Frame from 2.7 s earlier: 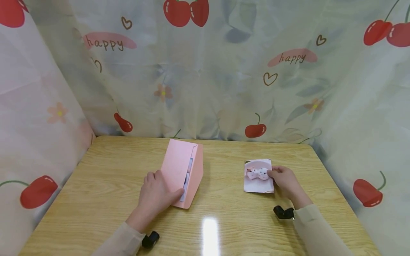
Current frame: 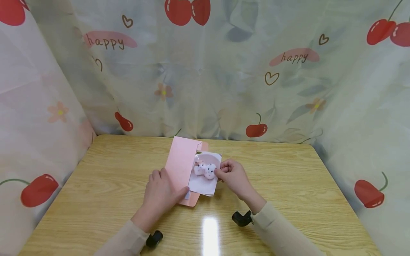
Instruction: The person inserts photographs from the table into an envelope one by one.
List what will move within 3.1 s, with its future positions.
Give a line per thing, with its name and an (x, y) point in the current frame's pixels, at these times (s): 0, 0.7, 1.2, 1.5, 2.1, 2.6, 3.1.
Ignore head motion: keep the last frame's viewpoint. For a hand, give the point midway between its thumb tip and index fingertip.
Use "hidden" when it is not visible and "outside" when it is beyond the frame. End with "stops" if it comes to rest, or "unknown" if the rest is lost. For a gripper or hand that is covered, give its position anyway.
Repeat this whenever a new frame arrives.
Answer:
photograph of a white bow: (205, 174) (200, 177) (198, 179) (198, 179) (196, 179) (193, 178) hidden
right hand: (216, 168) (210, 170) (207, 173) (204, 173) (199, 172) (195, 172) (205, 166)

